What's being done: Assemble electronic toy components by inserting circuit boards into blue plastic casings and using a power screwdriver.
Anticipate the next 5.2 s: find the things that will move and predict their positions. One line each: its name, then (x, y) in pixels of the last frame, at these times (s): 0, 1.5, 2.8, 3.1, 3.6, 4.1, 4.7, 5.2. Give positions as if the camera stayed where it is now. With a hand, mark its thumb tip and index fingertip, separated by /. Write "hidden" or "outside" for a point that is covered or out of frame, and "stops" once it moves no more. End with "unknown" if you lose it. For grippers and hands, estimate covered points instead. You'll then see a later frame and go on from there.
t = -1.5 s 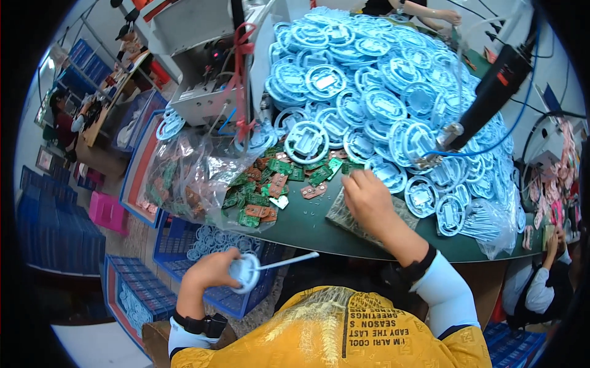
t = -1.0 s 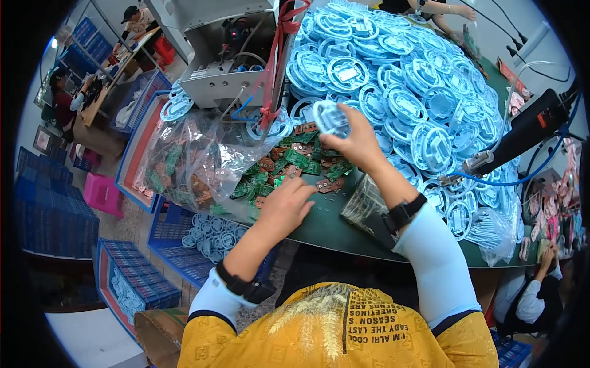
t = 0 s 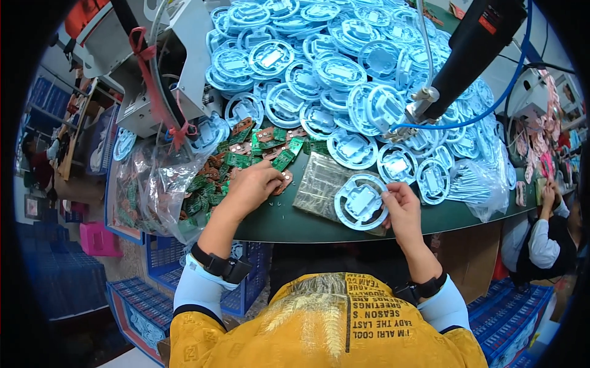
round blue plastic casing: (361, 201) (352, 201) (354, 202) (351, 202) stops
small brown and green circuit board: (282, 181) (348, 198) (350, 199) (348, 200) (339, 202) (343, 204) stops
thin blue plastic stick: hidden hidden hidden hidden hidden hidden (415, 227) (402, 221)
left hand: (278, 183)/(278, 179) (342, 202)/(348, 195) (345, 203)/(347, 198) (334, 215)/(343, 201) (328, 218)/(338, 200) (327, 215)/(340, 202) (344, 233)/(343, 201) (347, 232)/(341, 202)
right hand: (384, 193)/(384, 190) (370, 216)/(364, 202) (368, 217)/(363, 202) (375, 216)/(370, 202) (457, 202)/(457, 200) (470, 205)/(469, 199) (397, 220)/(395, 213) (378, 217)/(378, 210)

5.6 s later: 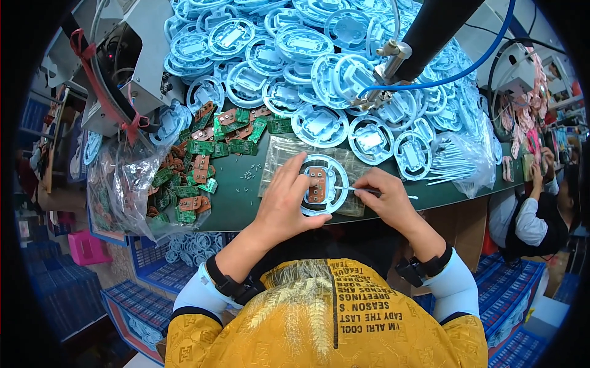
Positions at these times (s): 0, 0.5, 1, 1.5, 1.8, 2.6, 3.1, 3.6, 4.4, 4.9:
black power screwdriver: (429, 32) (429, 32) (429, 32) (429, 32) (429, 32) (441, 22) (463, 56) (461, 53) (461, 24) (447, 39)
right hand: (358, 193)/(358, 186) (358, 192)/(357, 184) (354, 190)/(358, 186) (351, 191)/(354, 187) (351, 191)/(354, 187) (427, 39)/(427, 20) (386, 65)/(395, 2) (376, 66)/(390, 12) (390, 17)/outside (374, 36)/outside

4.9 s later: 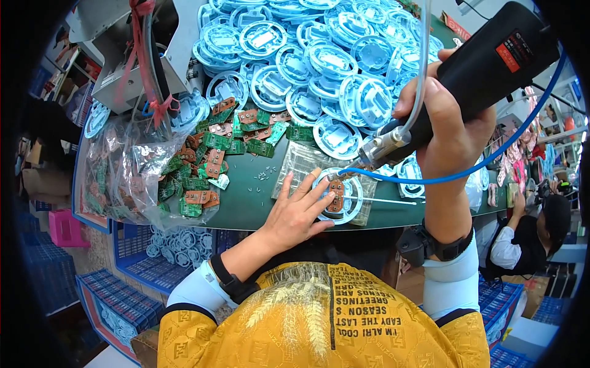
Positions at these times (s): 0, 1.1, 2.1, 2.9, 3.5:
round blue plastic casing: (337, 196) hidden (342, 184) (339, 181) (339, 188)
small brown and green circuit board: (335, 195) hidden (340, 181) (338, 177) (335, 187)
black power screwdriver: (466, 85) (485, 119) (490, 118) (475, 114) (488, 86)
right hand: (431, 82)/(436, 49) (449, 121)/(452, 78) (458, 131)/(463, 83) (432, 131)/(447, 96) (477, 84)/(486, 70)

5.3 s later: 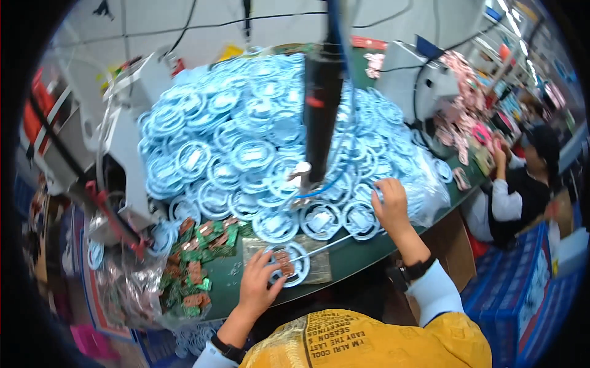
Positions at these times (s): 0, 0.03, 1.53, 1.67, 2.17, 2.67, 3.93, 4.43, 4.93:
thin blue plastic stick: (324, 247) (326, 247) (335, 247) (331, 247) (328, 246) (331, 248) (341, 245) stops
blue steering-wheel-shaped cover: hidden hidden hidden hidden hidden (366, 218) (303, 261) stops
left hand: (287, 277)/(282, 264) (285, 277)/(281, 263) (294, 273)/(290, 257) (294, 273)/(288, 259) (289, 274)/(286, 258) (279, 264)/(261, 242) unknown
right hand: (375, 197)/(378, 190) (376, 192)/(379, 185) (391, 137)/(393, 119) (378, 127)/(382, 112) (397, 118)/(402, 109) (379, 205)/(375, 194) unknown

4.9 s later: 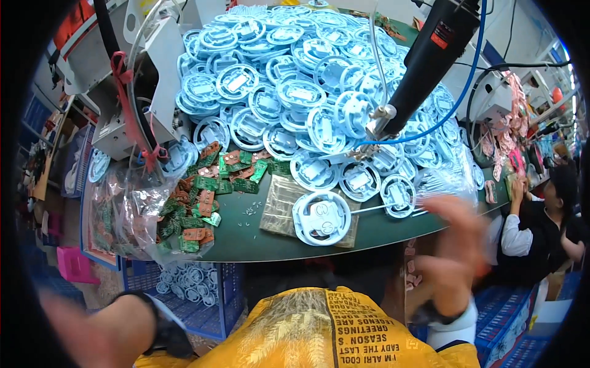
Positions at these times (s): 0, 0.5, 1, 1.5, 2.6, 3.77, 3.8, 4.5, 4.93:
thin blue plastic stick: (369, 210) (375, 212) (370, 211) (370, 210) (369, 210) (358, 222) stops
black power screwdriver: (427, 66) (427, 66) (427, 66) (427, 66) (427, 66) (397, 74) (396, 75) (361, 77) (349, 72)
blue steering-wheel-shaped cover: (325, 218) (317, 221) (314, 219) (315, 220) (312, 219) hidden hidden hidden hidden
left hand: (122, 290)/(126, 276) (295, 230)/(295, 216) (294, 224)/(299, 215) (296, 227)/(301, 213) (300, 218)/(301, 213) (306, 208)/(303, 197) (305, 208)/(302, 197) (307, 239)/(297, 206) (305, 236)/(297, 206)
right hand: (386, 278)/(409, 211) (324, 252)/(326, 199) (316, 248)/(332, 196) (315, 249)/(334, 197) (312, 249)/(330, 197) (357, 73)/(354, 39) (356, 72)/(353, 39) (314, 91)/(326, 62) (305, 87)/(314, 63)

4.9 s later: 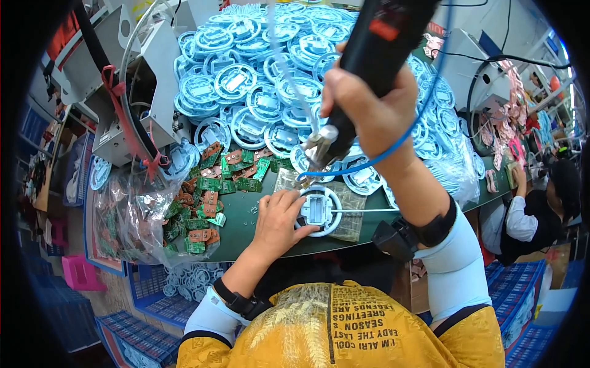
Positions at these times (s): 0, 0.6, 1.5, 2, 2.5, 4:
black power screwdriver: (371, 64) (417, 88) (348, 87) (311, 92) (453, 107) (439, 103)
left hand: (313, 228)/(305, 198) (317, 237)/(308, 199) (319, 237)/(292, 185) (320, 235)/(301, 193) (321, 229)/(314, 190) (323, 230)/(317, 197)
right hand: (328, 77)/(335, 54) (369, 97)/(383, 73) (307, 95)/(314, 60) (265, 127)/(281, 94) (404, 108)/(406, 72) (408, 112)/(403, 76)

